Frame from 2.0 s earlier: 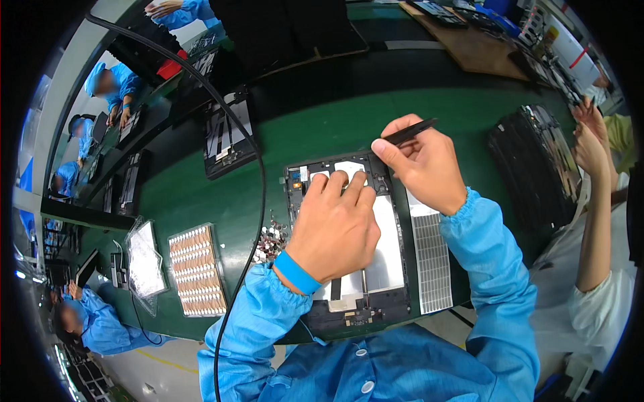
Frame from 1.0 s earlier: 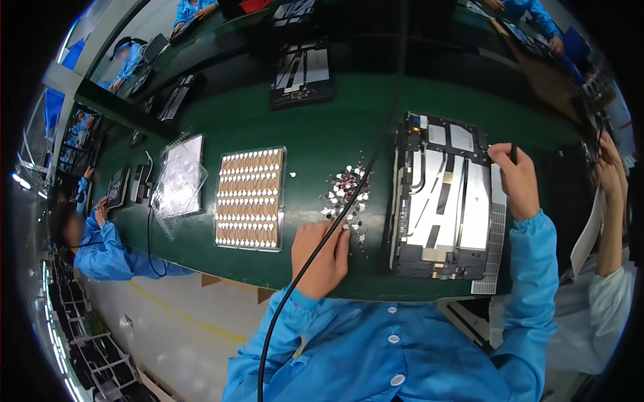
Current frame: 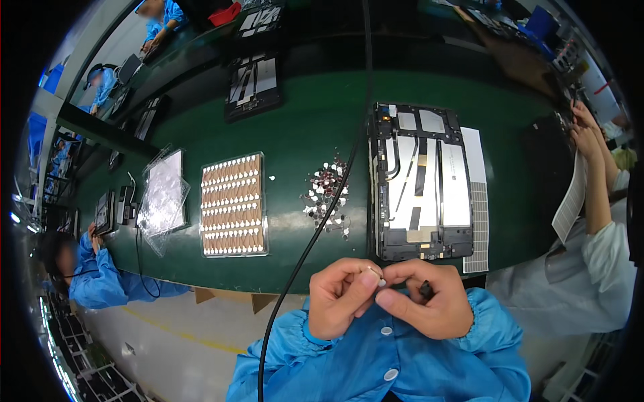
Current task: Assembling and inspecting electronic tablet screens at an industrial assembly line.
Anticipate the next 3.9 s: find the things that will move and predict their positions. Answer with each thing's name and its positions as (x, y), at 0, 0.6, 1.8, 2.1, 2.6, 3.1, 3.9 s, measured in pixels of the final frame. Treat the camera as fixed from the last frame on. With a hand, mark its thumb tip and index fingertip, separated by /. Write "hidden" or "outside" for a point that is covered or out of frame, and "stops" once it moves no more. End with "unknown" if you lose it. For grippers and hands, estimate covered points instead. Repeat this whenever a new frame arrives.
black tweezers: (426, 290) (390, 292) (450, 232) (500, 197) (477, 135) (464, 127) (455, 117)
small coin motor with wires: (379, 280) (367, 274) (395, 227) (461, 203) (449, 140) (444, 139) (441, 143)
left hand: (366, 273)/(377, 269) (357, 291)/(362, 277) (370, 243)/(376, 230) (443, 220)/(455, 205) (440, 147)/(438, 146) (439, 148)/(436, 144) (433, 136)/(430, 141)
right hand: (382, 301)/(381, 278) (385, 280)/(375, 269) (417, 238)/(412, 218) (471, 201)/(461, 198) (459, 137)/(458, 135) (445, 140)/(453, 134) (446, 145)/(453, 124)

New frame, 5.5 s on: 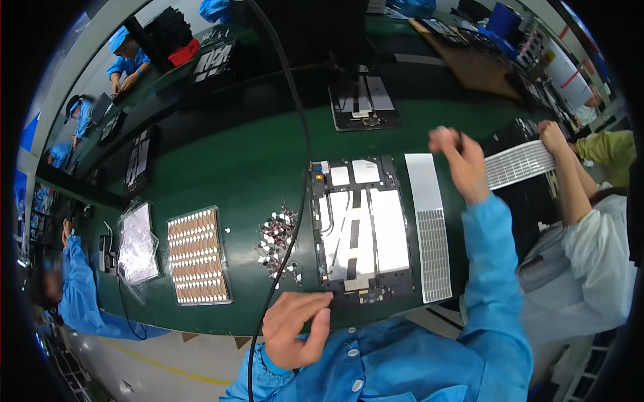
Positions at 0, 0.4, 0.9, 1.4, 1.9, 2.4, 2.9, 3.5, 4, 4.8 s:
black tweezers: (456, 139) (490, 233) (472, 209) (468, 210) (468, 210) (476, 213) (402, 163) (376, 153) (378, 157) (469, 207)
left hand: (332, 312)/(331, 303) (447, 292)/(455, 269) (449, 262)/(442, 237) (449, 264)/(441, 239) (451, 263)/(443, 238) (451, 264)/(442, 238) (417, 312)/(420, 296) (344, 236)/(347, 217) (363, 220)/(349, 197) (450, 269)/(448, 245)
right hand: (432, 123)/(430, 125) (492, 215)/(472, 225) (455, 210)/(457, 206) (452, 214)/(454, 210) (452, 213)/(454, 209) (460, 215)/(460, 214) (379, 168)/(381, 171) (352, 156)/(358, 159) (353, 162)/(358, 162) (453, 208)/(453, 206)

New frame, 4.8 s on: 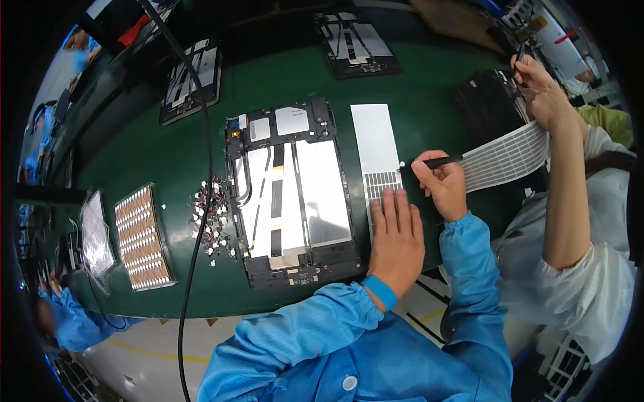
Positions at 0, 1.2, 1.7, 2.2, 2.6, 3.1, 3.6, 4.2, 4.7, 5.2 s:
black tweezers: (435, 163) (436, 167) (426, 165) (435, 164) (431, 167) (440, 175) (388, 99) (354, 97) (353, 98) (364, 93)
left hand: (413, 236)/(410, 208) (409, 237)/(410, 206) (407, 235)/(407, 205) (409, 236)/(410, 206) (409, 236)/(409, 205) (411, 234)/(411, 204) (401, 300)/(415, 267) (300, 178)/(308, 153) (313, 174)/(313, 149) (316, 172)/(311, 147)
right hand: (415, 164)/(415, 162) (413, 168)/(415, 164) (410, 167)/(412, 161) (410, 167)/(412, 161) (409, 168)/(412, 162) (418, 176)/(420, 171) (356, 101)/(357, 106) (327, 97)/(331, 104) (323, 100)/(330, 105) (330, 103)/(338, 94)

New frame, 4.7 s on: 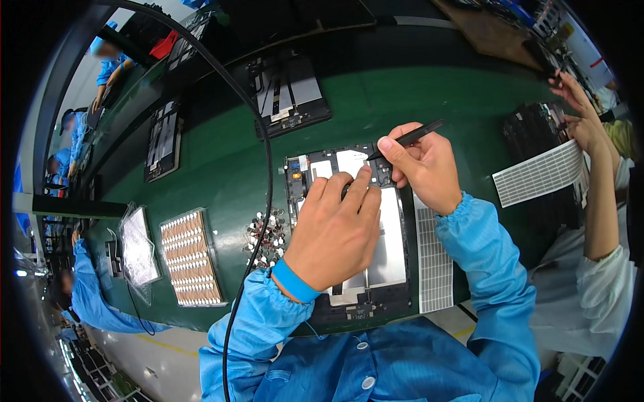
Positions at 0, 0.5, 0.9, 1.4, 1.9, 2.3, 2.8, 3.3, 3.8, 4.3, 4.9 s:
black tweezers: (410, 138) (421, 135) (485, 195) (434, 166) (438, 143) (467, 196) (371, 281) (314, 296) (298, 312) (295, 284) (386, 282)
black and silver tablet screen assembly: (347, 233) (347, 233) (347, 233) (347, 233) (366, 221) (346, 230) stops
small coin motor with wires: hidden hidden hidden hidden hidden hidden (287, 275) (289, 301) (275, 293) (270, 291) (331, 287)
left hand: (371, 214)/(371, 190) (374, 212)/(369, 188) (367, 207)/(369, 183) (306, 328)/(314, 323) (272, 286)/(268, 278) (285, 243)/(274, 247) (282, 278)/(289, 276) (289, 304)/(285, 293) (275, 299)/(277, 289) (265, 301)/(264, 291) (323, 298)/(321, 292)
right hand: (381, 140)/(385, 142) (389, 145)/(395, 134) (461, 196)/(462, 187) (403, 184)/(417, 161) (405, 155)/(410, 158) (433, 184)/(438, 181) (332, 287)/(331, 267) (294, 306)/(289, 293) (283, 303)/(274, 292) (281, 289)/(283, 284) (340, 297)/(338, 282)

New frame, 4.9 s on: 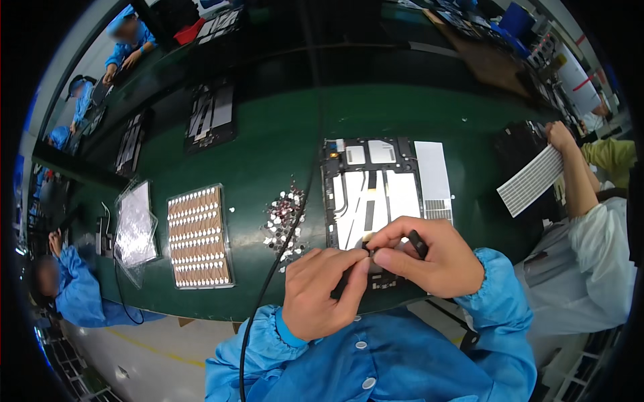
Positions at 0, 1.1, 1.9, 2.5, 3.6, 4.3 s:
black tweezers: (418, 244) (422, 154) (412, 147) (428, 229) hidden (494, 212)
black and silver tablet screen assembly: (374, 209) (374, 209) (374, 209) (374, 210) (446, 79) (449, 86)
small coin motor with wires: (368, 250) (398, 170) (394, 172) hidden hidden hidden
left hand: (359, 262)/(361, 252) (393, 176)/(391, 173) (385, 167)/(381, 163) (361, 253)/(328, 216) (314, 253)/(316, 242) (352, 310)/(356, 300)
right hand: (378, 258)/(372, 248) (399, 170)/(407, 163) (399, 171)/(409, 154) (411, 227)/(417, 211) (471, 88)/(473, 92) (477, 195)/(465, 196)

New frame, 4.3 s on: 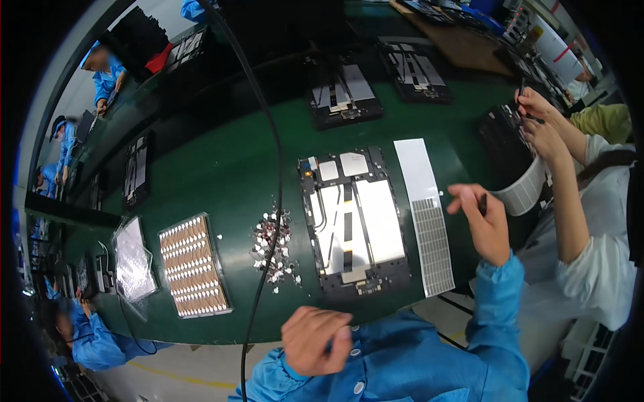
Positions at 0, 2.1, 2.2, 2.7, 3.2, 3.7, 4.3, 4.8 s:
black tweezers: (483, 204) hidden (435, 198) (445, 205) (458, 203) (461, 188) stops
left hand: (346, 324)/(347, 314) (441, 263)/(432, 228) (434, 261)/(422, 228) (432, 253)/(414, 223) (432, 253)/(425, 219) (429, 253)/(430, 224) stops
right hand: (463, 189)/(451, 191) (453, 190)/(447, 177) (433, 209)/(427, 179) (432, 213)/(433, 201) (445, 201)/(444, 180) (467, 172)/(449, 184) (447, 190)/(448, 185) (446, 189)/(447, 186)

